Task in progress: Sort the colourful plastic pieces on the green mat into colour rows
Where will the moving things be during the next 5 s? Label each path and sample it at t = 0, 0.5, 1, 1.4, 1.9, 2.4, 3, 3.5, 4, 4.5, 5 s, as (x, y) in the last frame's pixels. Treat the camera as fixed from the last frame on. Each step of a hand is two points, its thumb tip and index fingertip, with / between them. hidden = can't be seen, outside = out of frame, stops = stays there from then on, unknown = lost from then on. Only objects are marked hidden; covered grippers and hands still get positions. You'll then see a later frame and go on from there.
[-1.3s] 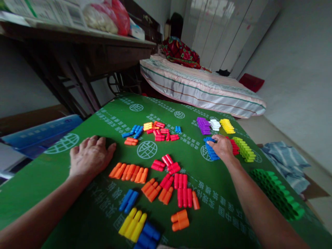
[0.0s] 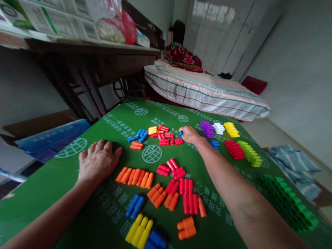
small blue plastic peg block: (181, 134) (223, 150) (219, 150) (218, 150) (218, 150) (218, 150) (219, 149) (220, 150) (219, 150) (220, 150) hidden
right hand: (185, 136)/(178, 134) (221, 151)/(222, 150) (217, 151)/(217, 151) (216, 151)/(217, 150) (216, 151)/(218, 149) (216, 150)/(218, 149) (221, 147)/(221, 149) (218, 151)/(221, 149) (217, 152)/(219, 149) (219, 151)/(221, 149) (213, 159)/(214, 157)

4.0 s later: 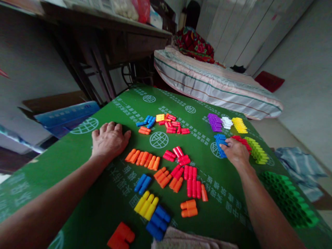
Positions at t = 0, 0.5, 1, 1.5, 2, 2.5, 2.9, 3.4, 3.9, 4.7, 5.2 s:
blue two-peg plastic block: (142, 184) (142, 184) (142, 184) (142, 184) (181, 178) (209, 173) (209, 171) (210, 170) (200, 166) stops
blue three-peg plastic block: (158, 223) (158, 223) (158, 223) (158, 223) (158, 223) (158, 223) (158, 223) (158, 223) (158, 223) (155, 223) (218, 175)
right hand: (222, 145)/(224, 142) (223, 144)/(226, 143) (218, 150)/(219, 149) (157, 227)/(154, 229) (134, 199)/(134, 188) (214, 177)/(202, 166) (218, 176)/(203, 166) (217, 175)/(206, 169) (209, 170)/(199, 166) (153, 237)/(152, 218) (218, 181)/(210, 172)

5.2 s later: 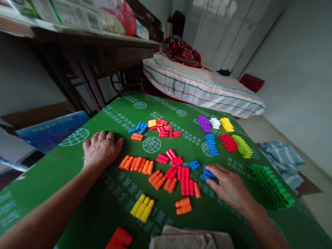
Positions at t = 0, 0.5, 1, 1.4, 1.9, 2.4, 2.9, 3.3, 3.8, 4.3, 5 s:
blue two-peg plastic block: (194, 165) (194, 165) (194, 165) (194, 165) (194, 165) (194, 165) (194, 165) (194, 166) (217, 141) stops
blue three-peg plastic block: (209, 173) (213, 172) (215, 148) (214, 147) (215, 147) (215, 151) (215, 151) (215, 151) hidden hidden hidden
right hand: (210, 178)/(203, 171) (213, 177)/(210, 172) (214, 151)/(216, 146) (214, 151)/(216, 145) (213, 151)/(215, 145) (219, 145)/(221, 144) (194, 168)/(191, 163) (195, 169)/(190, 165) (215, 142)/(217, 139) stops

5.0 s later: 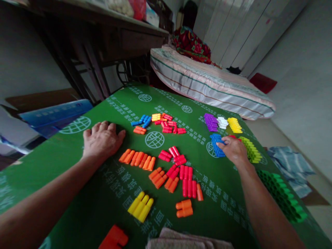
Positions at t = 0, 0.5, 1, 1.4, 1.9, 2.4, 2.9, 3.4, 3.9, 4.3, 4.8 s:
blue plastic peg block: (147, 122) (147, 122) (147, 122) (151, 131) (156, 144) (169, 145) (213, 166) (211, 172) (220, 160) (222, 148) (221, 148)
blue plastic peg block: (143, 119) (143, 119) (143, 119) (148, 130) (154, 144) (161, 145) (164, 143) stops
single blue plastic peg: (136, 123) (136, 123) (136, 123) (133, 128) (141, 135) stops
orange two-peg plastic block: (140, 130) (140, 130) (140, 130) (137, 135) (135, 138) stops
right hand: (218, 143)/(220, 140) (221, 138)/(221, 139) (161, 131)/(157, 131) (141, 128)/(137, 130) (158, 147)/(155, 148) (165, 149)/(164, 149) (205, 168)/(207, 162) (209, 175)/(211, 165) (217, 162)/(220, 156) (219, 146)/(225, 141) (218, 145)/(225, 140)

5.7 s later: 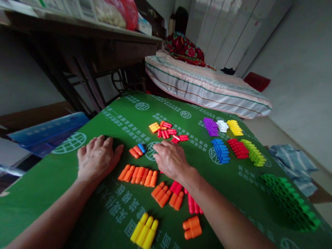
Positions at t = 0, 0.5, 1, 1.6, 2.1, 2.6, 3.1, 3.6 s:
single blue plastic peg: (142, 148) (163, 153) (185, 158) (217, 170) (220, 175) (225, 177) stops
right hand: (155, 154)/(155, 154) (141, 154)/(136, 154) (180, 160)/(178, 162) (209, 169)/(212, 170) (210, 173)/(215, 174) (215, 172)/(221, 173) (220, 180)/(217, 174) (222, 180)/(220, 176)

